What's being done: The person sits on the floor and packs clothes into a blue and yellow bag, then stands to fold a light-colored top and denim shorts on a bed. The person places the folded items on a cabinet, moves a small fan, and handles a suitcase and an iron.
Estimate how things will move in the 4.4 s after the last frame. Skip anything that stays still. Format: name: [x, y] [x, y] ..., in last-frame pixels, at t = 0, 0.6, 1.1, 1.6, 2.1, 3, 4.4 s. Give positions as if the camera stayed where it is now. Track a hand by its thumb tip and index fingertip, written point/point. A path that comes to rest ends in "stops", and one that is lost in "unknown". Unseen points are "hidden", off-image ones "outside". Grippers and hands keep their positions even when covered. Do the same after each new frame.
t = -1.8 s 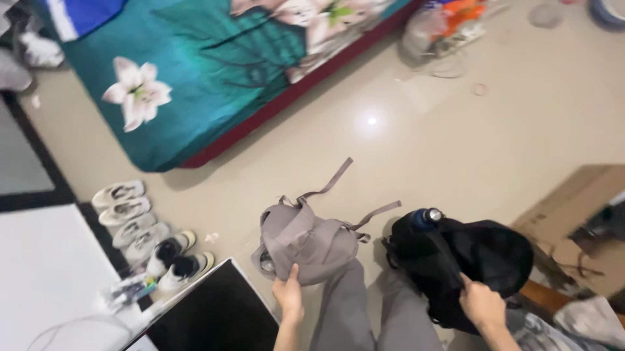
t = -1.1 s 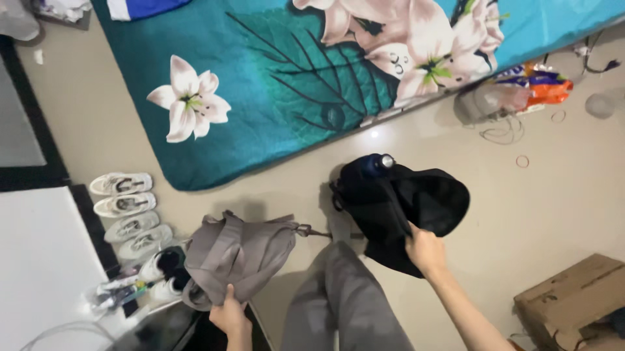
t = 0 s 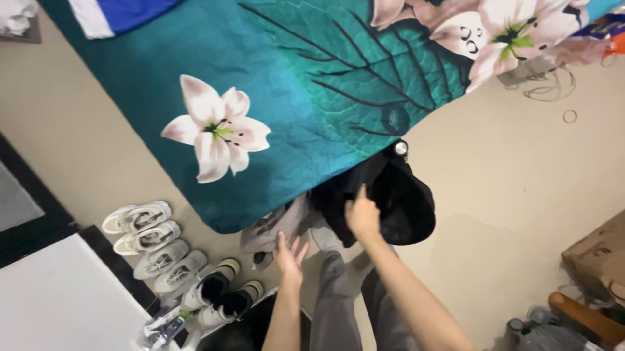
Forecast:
black backpack with bottle: [379, 200] [370, 192] [389, 195] [361, 189] [371, 198] [397, 221] [376, 180]
left hand: [281, 234]/[282, 235] [330, 216]/[315, 202] [363, 232]/[356, 216] [323, 203]/[320, 186] [341, 231]/[339, 203] [387, 275]/[379, 258] [377, 240]/[368, 214]
right hand: [349, 202]/[366, 184] [397, 216]/[406, 196] [427, 228]/[424, 237] [360, 200]/[362, 211] [354, 230]/[354, 219] [412, 255]/[429, 249] [383, 203]/[370, 193]

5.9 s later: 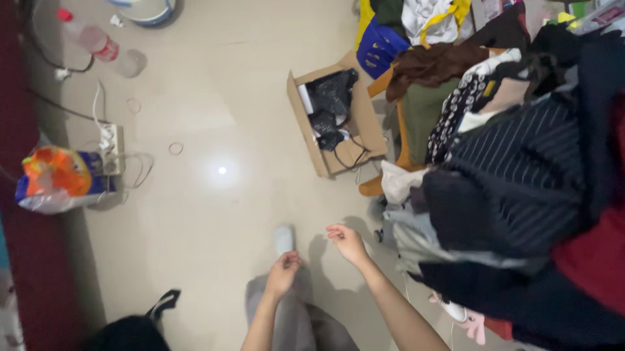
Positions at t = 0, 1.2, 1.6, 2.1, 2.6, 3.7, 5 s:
open cardboard box: [335, 117] [332, 121] [268, 156] [169, 221] [137, 232] [140, 239] [140, 239]
orange chair piled with clothes: [518, 166] [518, 166] [518, 166] [518, 166] [518, 166] [518, 166] outside
left hand: [297, 262]/[297, 254] [312, 158]/[308, 153] [248, 201]/[243, 196] [150, 273]/[147, 268] [115, 284]/[111, 280] [239, 298]/[239, 287] [570, 281]/[603, 250]
right hand: [335, 237]/[329, 230] [375, 148]/[377, 146] [314, 189]/[314, 190] [216, 250]/[221, 253] [189, 266]/[192, 267] [346, 279]/[334, 259] outside

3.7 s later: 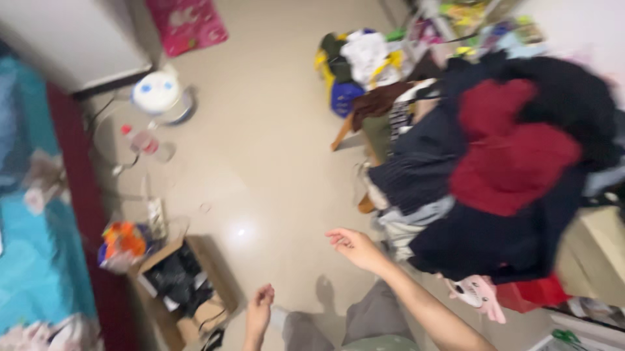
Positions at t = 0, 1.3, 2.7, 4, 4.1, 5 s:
orange chair piled with clothes: [493, 166] [535, 144] [492, 144] [441, 148] [440, 150] [405, 148]
left hand: [272, 287]/[271, 283] [484, 211]/[488, 184] [460, 188]/[448, 198] [374, 168]/[363, 171] [374, 168]/[363, 170] [320, 150]/[315, 152]
right hand: [339, 247]/[329, 236] [587, 145]/[603, 124] [567, 140]/[547, 141] [501, 175]/[491, 174] [499, 175]/[489, 175] [463, 183]/[460, 188]

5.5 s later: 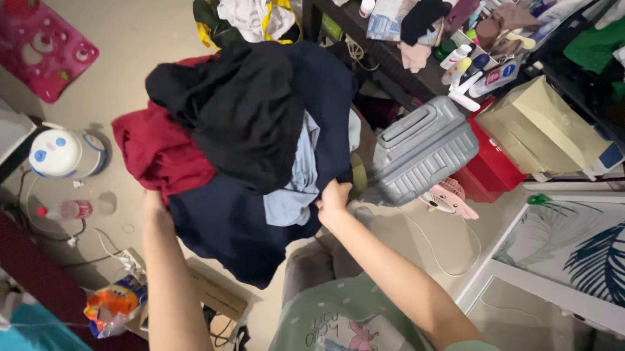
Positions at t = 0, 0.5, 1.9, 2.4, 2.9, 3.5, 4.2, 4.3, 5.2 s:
orange chair piled with clothes: [244, 146] [236, 154] [152, 163] [190, 177] stops
silver hard-shell suitcase: [422, 151] [422, 151] [422, 151] [422, 151] [419, 145] [433, 171] [446, 194] [444, 193] [416, 203]
left hand: [156, 172]/[160, 164] [230, 232]/[185, 239] [133, 227]/[71, 218] [284, 236]/[271, 224] [385, 159]/[361, 144] [402, 210]/[380, 199] [377, 254]/[370, 243] [351, 249]/[346, 242] [301, 188]/[304, 184]
right hand: [327, 168]/[336, 174] [356, 194]/[360, 173] [186, 243]/[186, 220] [351, 213]/[358, 197] [404, 187]/[426, 184] [438, 218]/[458, 202] [464, 231]/[472, 217] [431, 227]/[433, 215] [320, 198]/[327, 188]

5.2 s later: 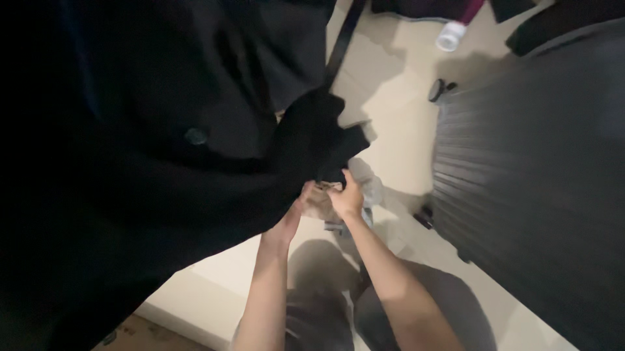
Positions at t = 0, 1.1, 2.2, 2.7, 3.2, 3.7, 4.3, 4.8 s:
folded beige and black cloths: [322, 198] outside outside stops
grey patterned socks: [357, 224] [357, 224] [357, 224] [343, 225] [364, 197] [354, 207] [389, 225] [369, 272]
small clear plastic container: [369, 187] [369, 187] [369, 187] [369, 187] [367, 188] [358, 200] [390, 216] [393, 252]
dark grey clothes iron: hidden hidden hidden hidden hidden [375, 144] [375, 144] [369, 155]
white clothes hanger: hidden hidden [334, 187] [334, 187] [339, 226] [365, 264] [353, 228] [357, 229]
left hand: [283, 183]/[291, 170] outside [347, 305]/[337, 291] [325, 211]/[314, 186] [339, 233]/[330, 232] [382, 307]/[370, 319] [334, 229]/[330, 212] [353, 216]/[342, 204]
right hand: [330, 189]/[342, 167] outside [388, 275]/[386, 261] [341, 239]/[350, 215] [355, 207]/[379, 184] [347, 210]/[364, 188] [373, 234]/[398, 211] [368, 281]/[371, 249]

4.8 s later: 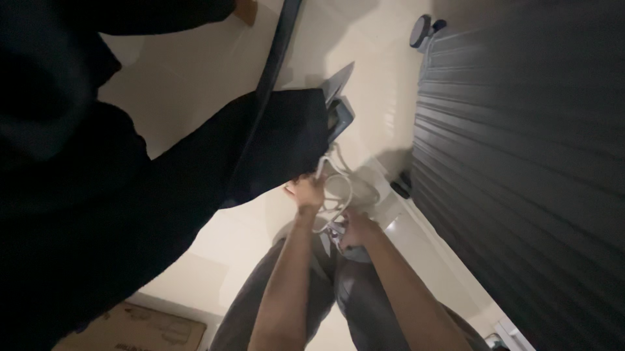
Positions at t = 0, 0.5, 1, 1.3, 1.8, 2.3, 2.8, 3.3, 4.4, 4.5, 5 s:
grey patterned socks: [344, 239] [368, 305] outside hidden hidden hidden hidden hidden hidden hidden hidden
small clear plastic container: [364, 221] [362, 283] outside hidden hidden hidden hidden hidden hidden hidden hidden
dark grey clothes iron: [334, 115] [298, 216] outside hidden hidden hidden hidden hidden hidden hidden hidden
white clothes hanger: [330, 195] [323, 252] outside outside outside outside outside outside hidden hidden hidden
left hand: [326, 180]/[314, 167] [293, 219]/[279, 207] outside outside outside outside outside outside outside unknown
right hand: [343, 248]/[347, 212] [361, 324]/[364, 267] outside unknown

